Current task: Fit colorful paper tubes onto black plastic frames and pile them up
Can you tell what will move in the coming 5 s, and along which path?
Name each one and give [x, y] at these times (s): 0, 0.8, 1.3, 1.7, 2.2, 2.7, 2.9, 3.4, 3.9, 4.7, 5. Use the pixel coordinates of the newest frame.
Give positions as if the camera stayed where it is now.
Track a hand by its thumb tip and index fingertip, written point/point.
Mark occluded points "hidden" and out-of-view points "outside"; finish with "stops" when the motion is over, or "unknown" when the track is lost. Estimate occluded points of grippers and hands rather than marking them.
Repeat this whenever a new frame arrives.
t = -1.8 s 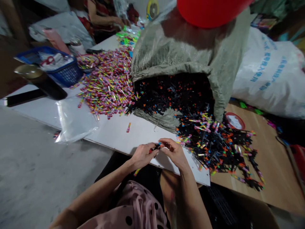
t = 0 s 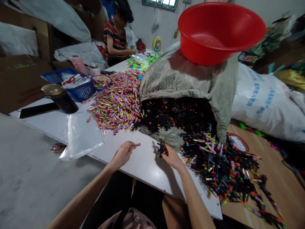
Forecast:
black plastic frame: [162, 149] [166, 156] [167, 155] hidden hidden hidden hidden hidden hidden hidden hidden
black plastic frame: hidden hidden hidden hidden [152, 137] [148, 147] [162, 142] [160, 147] [158, 149] [175, 161] [174, 161]
pink and yellow paper tube: [135, 146] [148, 155] [150, 162] hidden hidden hidden hidden hidden hidden hidden hidden
handful of colorful paper tubes: hidden hidden hidden hidden hidden hidden [135, 109] [144, 155] [144, 150] [153, 157] [155, 166]
left hand: [133, 148]/[136, 147] [154, 153]/[152, 151] [153, 160]/[156, 157] [126, 127]/[128, 125] [126, 122]/[128, 122] [134, 118]/[136, 117] [138, 109]/[136, 109] [151, 149]/[148, 151] [153, 150]/[149, 149] [161, 158]/[160, 153] [159, 166]/[161, 160]
right hand: [162, 152]/[159, 147] [156, 154]/[156, 155] [164, 154]/[165, 157] [153, 131]/[155, 124] [152, 138]/[150, 133] [153, 148]/[146, 142] [159, 142]/[156, 137] [158, 144]/[159, 143] [161, 150]/[163, 142] [163, 158]/[162, 157] [162, 159]/[160, 159]

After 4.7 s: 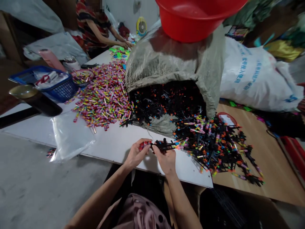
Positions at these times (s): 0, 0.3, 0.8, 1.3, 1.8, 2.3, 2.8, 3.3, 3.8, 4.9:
black plastic frame: hidden hidden hidden [150, 142] [161, 140] [163, 144] [195, 130] hidden hidden hidden
handful of colorful paper tubes: [144, 146] [148, 153] [138, 147] [137, 133] [140, 139] [143, 145] [135, 142] [133, 140] [137, 140] [140, 142]
left hand: [151, 145]/[151, 141] [151, 153]/[153, 148] [143, 143]/[141, 140] [143, 133]/[140, 131] [146, 137]/[148, 135] [146, 144]/[149, 139] [141, 139]/[139, 133] [138, 136]/[136, 134] [144, 140]/[143, 137] [145, 145]/[141, 137]
right hand: [153, 145]/[152, 144] [152, 146]/[152, 146] [149, 122]/[150, 117] [153, 146]/[145, 141] [153, 138]/[151, 137] [152, 143]/[153, 142] [178, 129]/[178, 126] [147, 120]/[147, 122] [145, 139]/[146, 139] [154, 123]/[152, 119]

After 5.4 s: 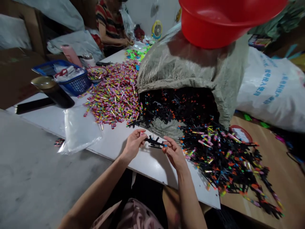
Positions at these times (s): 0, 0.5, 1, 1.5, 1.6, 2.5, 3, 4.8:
black plastic frame: [156, 142] [164, 151] [173, 153] [172, 157] [165, 154] hidden hidden hidden
handful of colorful paper tubes: [142, 135] [151, 141] [156, 146] hidden hidden hidden hidden hidden
left hand: [149, 135]/[146, 132] [158, 140]/[154, 138] [159, 148]/[160, 144] [157, 159]/[161, 152] [153, 160]/[158, 155] [133, 112]/[132, 112] [131, 119]/[133, 117] unknown
right hand: [161, 149]/[160, 140] [157, 148]/[157, 144] [161, 150]/[160, 148] [161, 154]/[158, 155] [154, 154]/[152, 156] [157, 147]/[155, 146] [154, 149]/[153, 148] [146, 146]/[149, 135]

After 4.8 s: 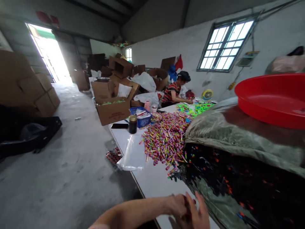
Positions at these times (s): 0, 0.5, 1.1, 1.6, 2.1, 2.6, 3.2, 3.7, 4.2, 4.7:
black plastic frame: hidden hidden hidden [192, 198] [203, 214] outside outside hidden hidden hidden
black plastic frame: hidden hidden hidden hidden hidden hidden hidden hidden [200, 216] outside
handful of colorful paper tubes: hidden [183, 195] [177, 191] [178, 178] [183, 187] [191, 205] [194, 223] [185, 204] [190, 192] [195, 205]

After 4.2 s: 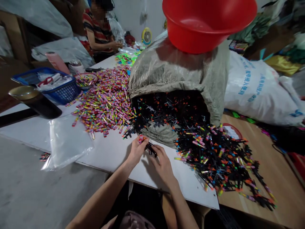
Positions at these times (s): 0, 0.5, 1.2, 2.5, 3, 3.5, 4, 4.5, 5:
black plastic frame: [151, 149] [169, 150] [168, 157] hidden hidden hidden hidden hidden hidden
black plastic frame: hidden hidden hidden [169, 163] [171, 166] [196, 147] hidden hidden hidden
black plastic frame: hidden hidden hidden hidden hidden hidden [142, 130] [151, 151] [158, 152]
handful of colorful paper tubes: [141, 139] [145, 147] [149, 157] [149, 163] [149, 162] [141, 150] hidden hidden hidden
handful of colorful paper tubes: hidden hidden hidden hidden hidden hidden hidden [109, 131] [121, 140]
left hand: [150, 138]/[147, 140] [150, 146]/[151, 143] [153, 158]/[155, 153] [153, 163]/[155, 158] [152, 163]/[155, 157] [142, 152]/[145, 144] [127, 127]/[128, 125] [111, 124]/[115, 125] [124, 132]/[126, 132]
right hand: [153, 155]/[151, 146] [161, 155]/[162, 153] [158, 156]/[158, 155] [158, 160]/[157, 160] [158, 164]/[157, 164] [181, 144]/[182, 143] [141, 133]/[140, 128] [154, 154]/[152, 155] [153, 154]/[152, 152]

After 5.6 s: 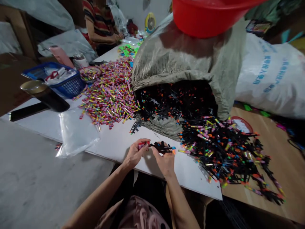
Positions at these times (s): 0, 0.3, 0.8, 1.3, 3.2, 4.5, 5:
handful of colorful paper tubes: [143, 145] [145, 147] [133, 139] [138, 135] [131, 137] [132, 140] hidden
left hand: [150, 143]/[150, 141] [151, 148]/[152, 144] [141, 140]/[138, 133] [143, 135]/[142, 133] [131, 138]/[135, 132] [132, 140]/[134, 134] unknown
right hand: [153, 145]/[155, 145] [155, 148]/[155, 148] [183, 128]/[183, 124] [152, 122]/[152, 118] [183, 122]/[182, 118] [152, 149]/[150, 149] unknown

